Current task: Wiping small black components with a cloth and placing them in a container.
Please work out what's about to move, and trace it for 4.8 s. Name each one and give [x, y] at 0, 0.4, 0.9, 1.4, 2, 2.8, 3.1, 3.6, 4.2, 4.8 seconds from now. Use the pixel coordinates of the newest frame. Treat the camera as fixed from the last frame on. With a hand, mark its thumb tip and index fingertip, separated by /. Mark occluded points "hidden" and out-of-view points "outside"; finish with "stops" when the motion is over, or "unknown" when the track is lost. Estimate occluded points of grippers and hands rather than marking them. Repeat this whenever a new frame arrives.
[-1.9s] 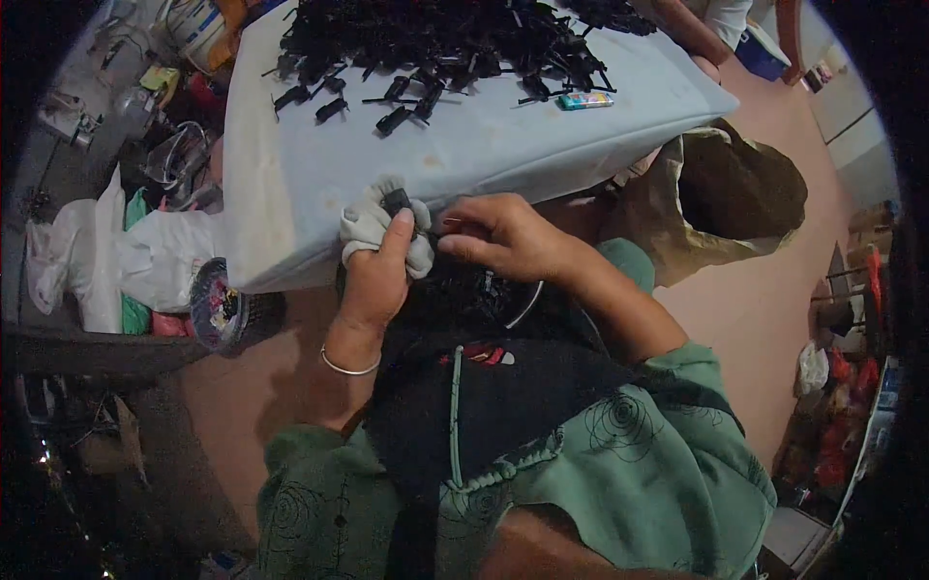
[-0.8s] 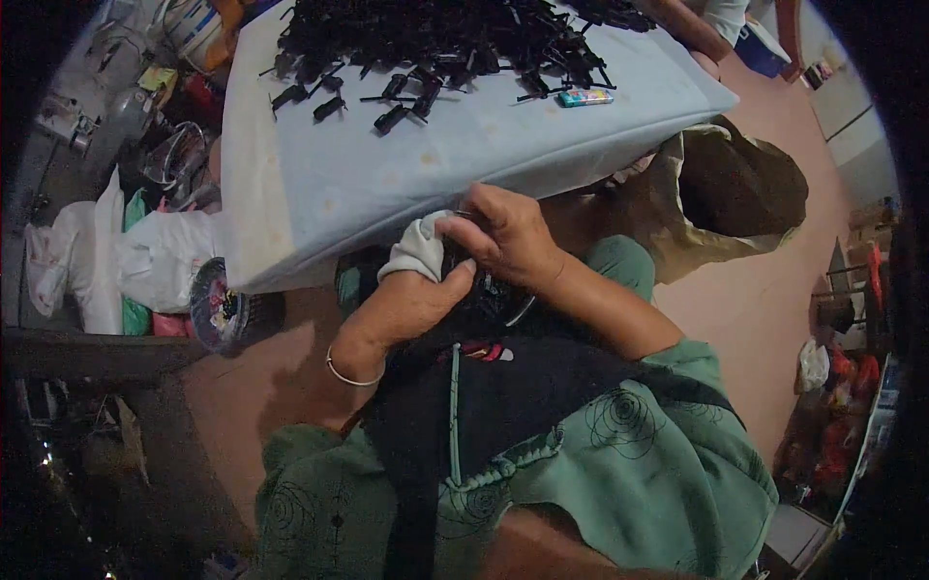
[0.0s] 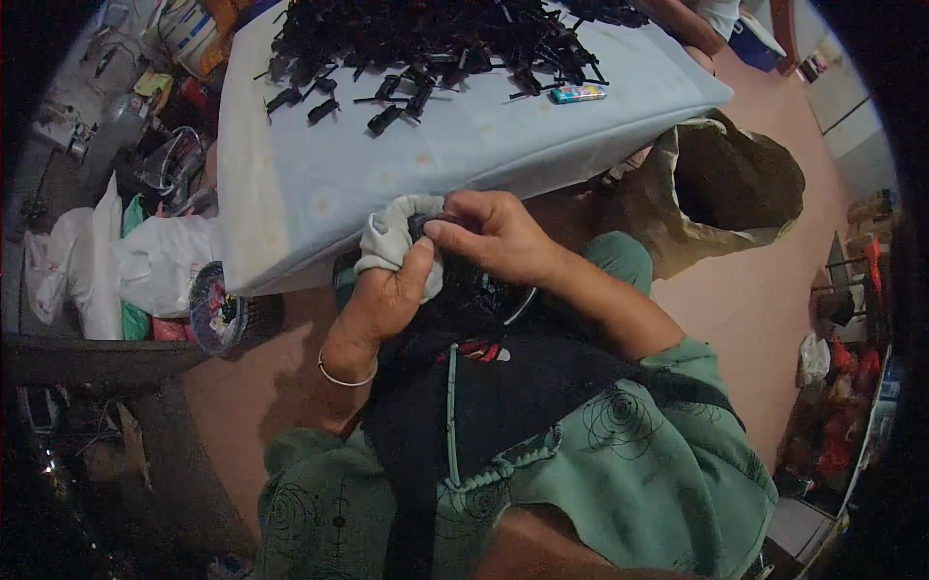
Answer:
white cloth: [388, 236] [392, 236] [391, 244] [342, 222] [373, 220] [400, 243] [385, 224] [396, 227] [404, 232] [383, 210]
small black plastic component: [383, 119] [383, 119] [383, 119] [407, 157] [426, 185] [435, 212] [420, 202] [432, 211] [432, 217] hidden
left hand: [428, 241]/[432, 209] [423, 240]/[427, 208] [428, 244]/[419, 207] [388, 209]/[383, 180] [423, 203]/[422, 184] [437, 227]/[429, 194] [434, 216]/[426, 197] [436, 224]/[440, 197] [434, 239]/[434, 212] [433, 218]/[435, 187]
right hand: [433, 231]/[450, 240] [433, 229]/[448, 242] [427, 198]/[443, 205] [447, 145]/[457, 143] [445, 259]/[455, 229] [434, 212]/[444, 236] [447, 213]/[457, 220] [446, 217]/[456, 224] [444, 226]/[452, 247] [480, 215]/[496, 230]

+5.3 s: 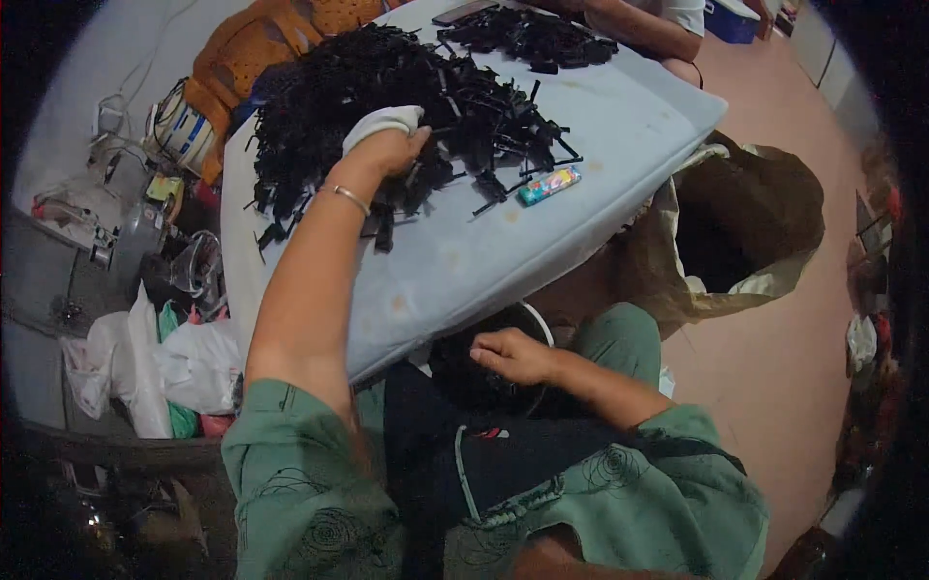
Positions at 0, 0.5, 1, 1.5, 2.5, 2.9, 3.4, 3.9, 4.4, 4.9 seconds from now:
white cloth: [380, 125] [357, 179] [312, 225] [285, 239] [309, 283] [333, 313] [366, 345] [364, 347] [339, 338] [365, 342]
small black plastic component: hidden hidden hidden hidden hidden [377, 292] [405, 325] [399, 320] [364, 313] [388, 326]
bunch of black plastic components: [414, 162] [392, 228] [380, 248] [356, 263] stops
left hand: [422, 127]/[418, 114] [395, 190]/[386, 174] [347, 229]/[360, 210] [322, 223]/[325, 203] [342, 271]/[336, 253] [379, 296]/[361, 274] [402, 343]/[399, 325] [404, 335]/[392, 309] [374, 329]/[364, 301] [399, 337]/[401, 310]
right hand: [473, 353]/[484, 354] [467, 347]/[475, 346] [472, 316]/[473, 318] [479, 312]/[484, 313] [433, 262]/[437, 256] [441, 301]/[435, 290] [412, 364]/[408, 354] [405, 327]/[420, 334] [413, 331]/[413, 320] [409, 328]/[424, 336]

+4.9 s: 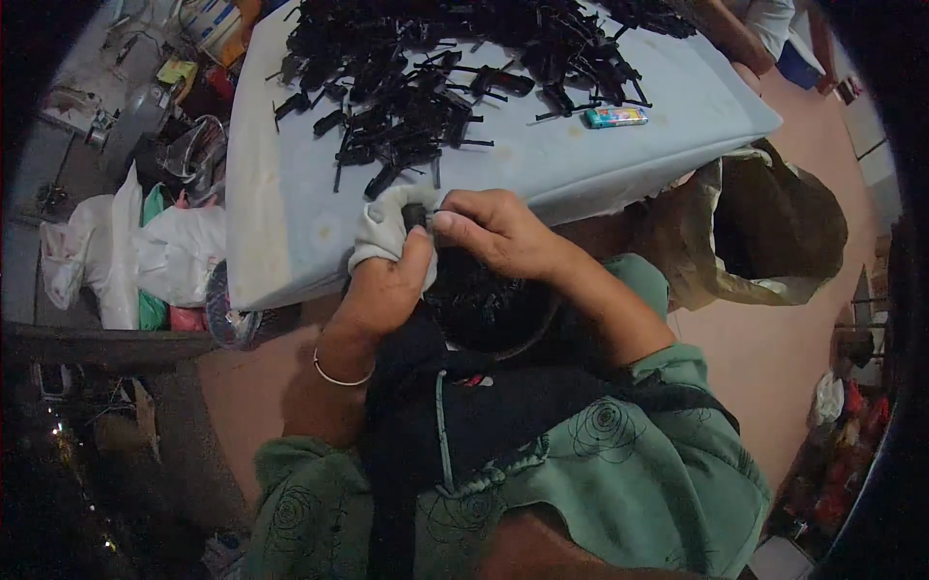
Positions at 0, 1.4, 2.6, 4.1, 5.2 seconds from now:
white cloth: [383, 229] [406, 157] [412, 199] [416, 194] [398, 193]
small black plastic component: hidden hidden [460, 168] [449, 188] [431, 191]
left hand: [425, 230]/[433, 200] [452, 146]/[449, 120] [461, 189]/[456, 157] [456, 204]/[461, 167] [438, 213]/[448, 178]
right hand: [438, 223]/[449, 237] [498, 169]/[498, 162] [458, 171]/[457, 202] [464, 198]/[474, 199] [470, 202]/[475, 226]

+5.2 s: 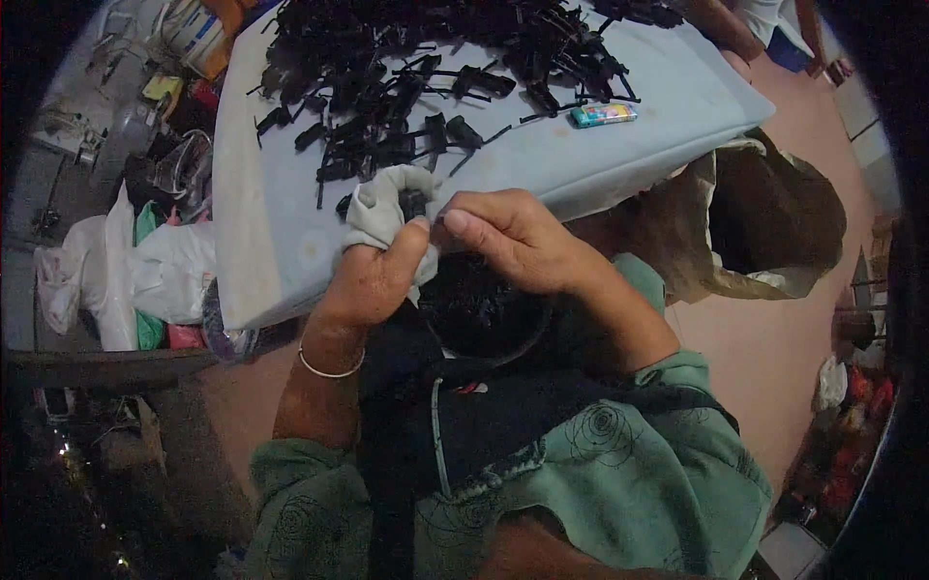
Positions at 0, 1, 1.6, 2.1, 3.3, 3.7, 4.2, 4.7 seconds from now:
white cloth: [380, 209] [383, 226] [380, 206] [392, 220] [389, 222] [394, 218] [387, 230] [390, 249]
small black plastic component: [463, 132] [483, 134] [426, 190] [444, 197] [426, 204] [428, 209] [422, 219] hidden
left hand: [422, 227]/[430, 191] [430, 216]/[430, 189] [436, 191]/[424, 175] [453, 216]/[448, 185] [433, 219]/[436, 183] [440, 223]/[445, 195] [428, 236]/[430, 204] [436, 243]/[433, 204]
right hand: [454, 215]/[461, 238] [507, 155]/[511, 149] [449, 242]/[464, 225] [457, 204]/[476, 218] [454, 220]/[459, 220] [451, 212]/[465, 231] [439, 219]/[452, 248] [454, 202]/[471, 212]

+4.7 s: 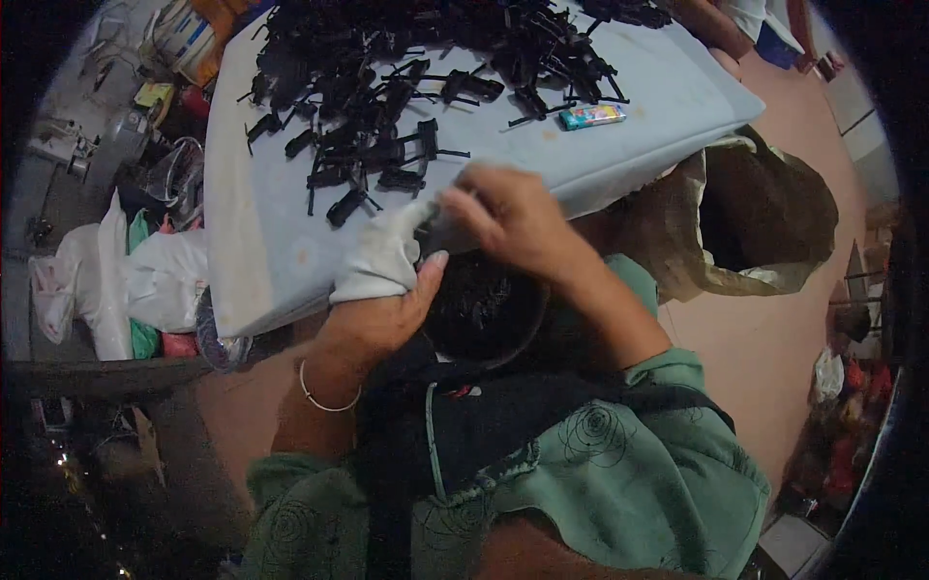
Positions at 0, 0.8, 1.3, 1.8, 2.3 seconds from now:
white cloth: [382, 254] [398, 163] [406, 160] [411, 180] [370, 180]
small black plastic component: [427, 139] [455, 146] [475, 144] [463, 165] [402, 158]
left hand: [427, 247]/[424, 208] [451, 163]/[446, 140] [465, 168]/[465, 140] [462, 176]/[468, 144] [415, 175]/[406, 144]
right hand: [445, 206]/[462, 215] [473, 199]/[473, 185] [472, 148]/[486, 162] [468, 169]/[472, 192] [465, 205]/[465, 199]

